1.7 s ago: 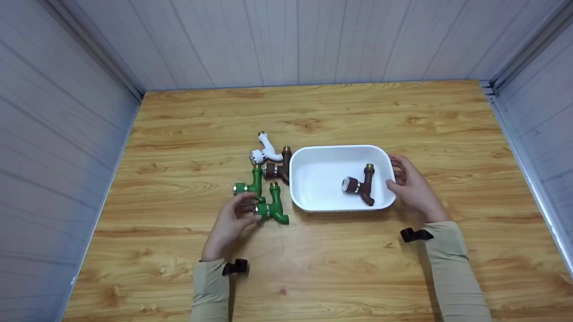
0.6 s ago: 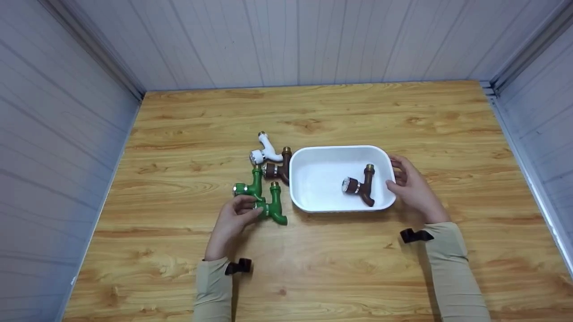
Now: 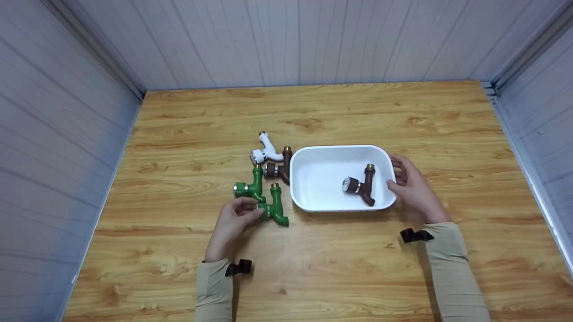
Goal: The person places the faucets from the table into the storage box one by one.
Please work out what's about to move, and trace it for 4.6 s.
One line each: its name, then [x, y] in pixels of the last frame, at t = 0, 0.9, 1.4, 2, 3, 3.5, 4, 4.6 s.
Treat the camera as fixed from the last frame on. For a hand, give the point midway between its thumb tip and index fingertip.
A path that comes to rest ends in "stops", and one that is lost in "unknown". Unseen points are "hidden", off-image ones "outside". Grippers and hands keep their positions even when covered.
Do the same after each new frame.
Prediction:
green faucet: [274, 208] [274, 209] [273, 206] [272, 203] [278, 194] [288, 191] [295, 192] [306, 189]
left hand: [258, 206] [257, 205] [255, 204] [253, 201] [259, 191] [269, 188] [276, 187] [285, 184]

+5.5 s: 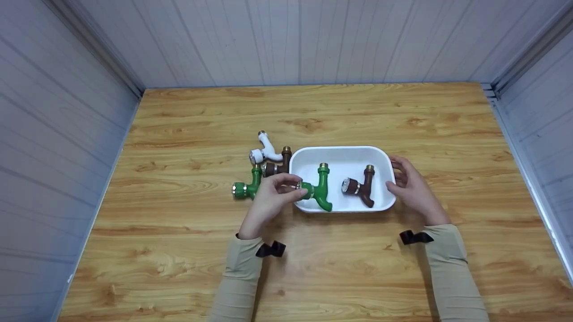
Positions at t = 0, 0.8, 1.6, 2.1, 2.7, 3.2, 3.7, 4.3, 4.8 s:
green faucet: [320, 191] [327, 187] [333, 189] [336, 190] stops
left hand: [301, 185] [311, 181] [321, 184] [325, 185] [325, 185] [323, 186] [324, 186] [321, 175] [315, 166]

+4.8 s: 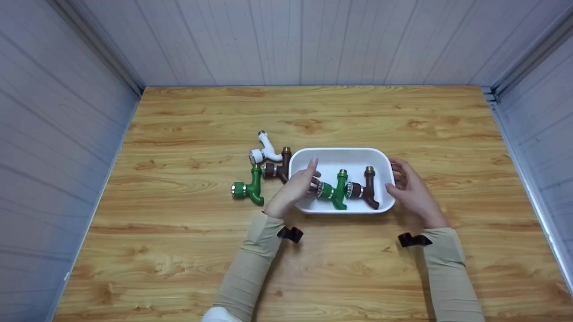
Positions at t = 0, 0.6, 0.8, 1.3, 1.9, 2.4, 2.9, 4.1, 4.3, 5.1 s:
left hand: [315, 167] [315, 167] [314, 167] [311, 167] [303, 169] [281, 174] [269, 178] [223, 181] stops

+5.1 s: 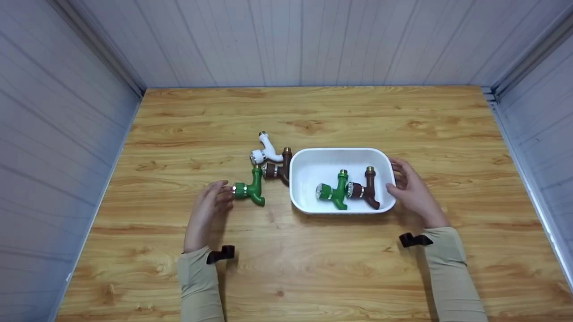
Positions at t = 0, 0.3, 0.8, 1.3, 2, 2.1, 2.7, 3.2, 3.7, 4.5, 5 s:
left hand: [221, 181] [223, 179] [236, 182] [238, 184] [236, 183] [236, 184] [238, 189] [237, 192] [233, 192] [234, 189] [237, 189]

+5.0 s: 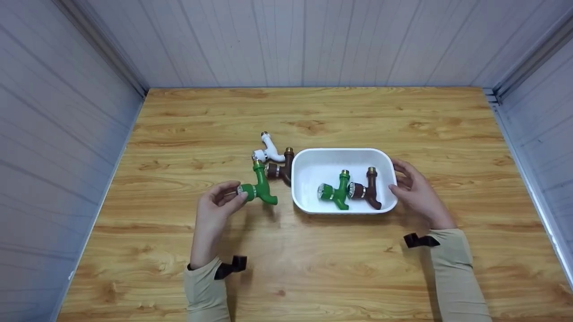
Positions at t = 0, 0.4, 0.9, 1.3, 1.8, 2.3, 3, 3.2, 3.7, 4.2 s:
green faucet: [261, 188] [275, 186] [305, 187] [327, 189] [342, 189] [345, 188] [357, 189] [358, 189] [363, 189] [367, 190]
left hand: [240, 188] [254, 185] [284, 183] [307, 185] [321, 184] [327, 183] [340, 182] [342, 181] [348, 183] [354, 184]

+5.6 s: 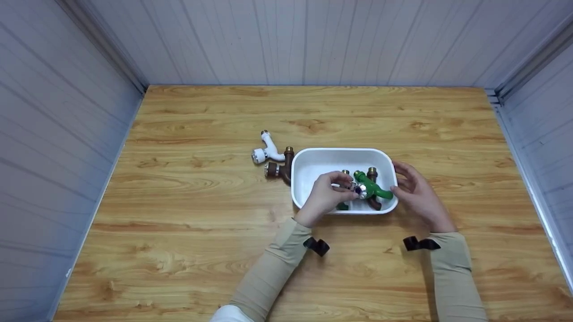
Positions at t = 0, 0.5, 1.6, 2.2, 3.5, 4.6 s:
left hand: [352, 188] [349, 185] [333, 174] [319, 171] [295, 167] [266, 168]

